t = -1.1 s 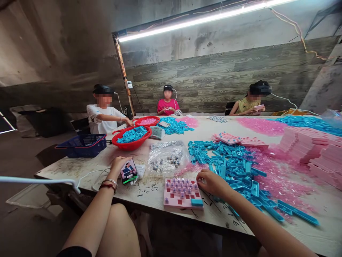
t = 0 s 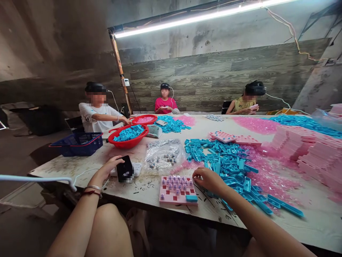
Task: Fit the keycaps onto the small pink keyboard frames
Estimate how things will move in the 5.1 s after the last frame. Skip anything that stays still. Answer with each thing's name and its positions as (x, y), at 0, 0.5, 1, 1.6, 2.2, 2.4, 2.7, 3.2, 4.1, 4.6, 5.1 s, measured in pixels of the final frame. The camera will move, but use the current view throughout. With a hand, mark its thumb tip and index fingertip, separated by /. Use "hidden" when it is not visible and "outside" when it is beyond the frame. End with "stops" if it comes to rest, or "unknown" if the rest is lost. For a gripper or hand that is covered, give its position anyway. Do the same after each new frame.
left hand: (124, 161)/(123, 157) (159, 165)/(160, 165) (157, 167)/(159, 170) (180, 183)/(184, 183) (181, 191)/(185, 194) (183, 192)/(184, 195) (187, 193)/(184, 194) (186, 198)/(183, 191) (190, 200)/(184, 192) (184, 192)/(184, 189) (179, 191)/(182, 185)
right hand: (196, 178)/(193, 179) (198, 179)/(194, 178) (199, 180)/(194, 179) (198, 180)/(194, 177) (197, 182)/(191, 180) (196, 184)/(189, 181) (196, 186)/(188, 184) (194, 188)/(187, 188) (199, 190)/(194, 188) (199, 189)/(191, 187) (187, 191)/(181, 187)

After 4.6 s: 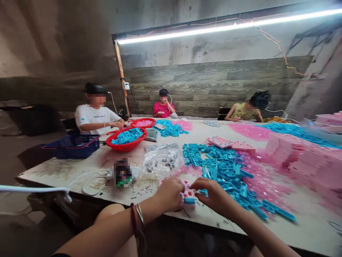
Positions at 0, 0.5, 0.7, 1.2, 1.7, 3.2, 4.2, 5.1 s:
left hand: (183, 198)/(183, 194) (178, 196)/(181, 190) (178, 193)/(180, 189) (180, 192)/(180, 192) (182, 193)/(181, 195) (182, 193)/(180, 197) (180, 194)/(177, 199) (182, 196)/(180, 195)
right hand: (198, 194)/(190, 192) (186, 196)/(179, 192) (185, 196)/(180, 195) (185, 196)/(179, 196) (188, 196)/(176, 198) (188, 188)/(181, 196) (183, 187)/(180, 196) (184, 191)/(181, 200)

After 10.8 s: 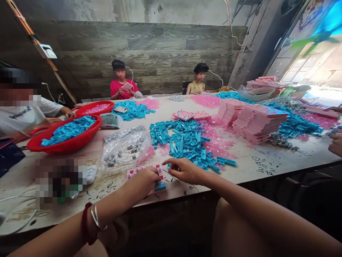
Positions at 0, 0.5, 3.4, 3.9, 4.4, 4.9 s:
small pink keyboard frame with one blue key: (148, 180) (148, 179) (139, 185) (139, 185) (139, 185) (147, 186)
right hand: (170, 171)/(162, 166) (170, 171)/(164, 167) (160, 181)/(156, 182) (157, 185)/(158, 192) stops

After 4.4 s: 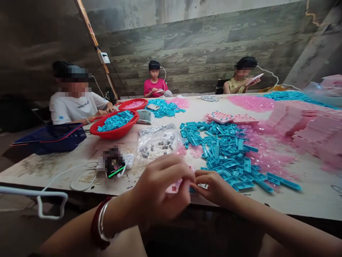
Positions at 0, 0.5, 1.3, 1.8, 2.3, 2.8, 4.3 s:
small pink keyboard frame with one blue key: (175, 184) (179, 183) (175, 182) (175, 183) (182, 185) (183, 176) (183, 187)
left hand: (189, 179)/(191, 182) (189, 182)/(188, 182) (188, 183)/(182, 187) (188, 186)/(183, 186) (181, 198)/(191, 173) (189, 195)/(190, 164) (185, 204)/(189, 185)
right hand: (190, 184)/(190, 192) (191, 185)/(189, 190) (190, 186)/(189, 192) (189, 187)/(188, 193) (188, 186)/(189, 168) (187, 184)/(184, 173) (178, 198)/(175, 194)

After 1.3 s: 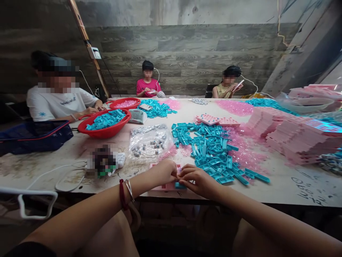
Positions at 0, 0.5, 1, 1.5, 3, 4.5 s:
small pink keyboard frame with one blue key: (167, 179) (167, 180) (173, 182) (175, 173) (175, 183) (173, 163)
left hand: (179, 180)/(174, 183) (179, 183)/(175, 182) (173, 194)/(182, 170) (180, 191)/(182, 162) (176, 199)/(180, 180) (177, 169)/(169, 155)
right hand: (181, 182)/(180, 188) (180, 183)/(179, 188) (179, 182)/(180, 166) (178, 181)/(176, 171) (170, 194)/(167, 190) (176, 174)/(184, 169)

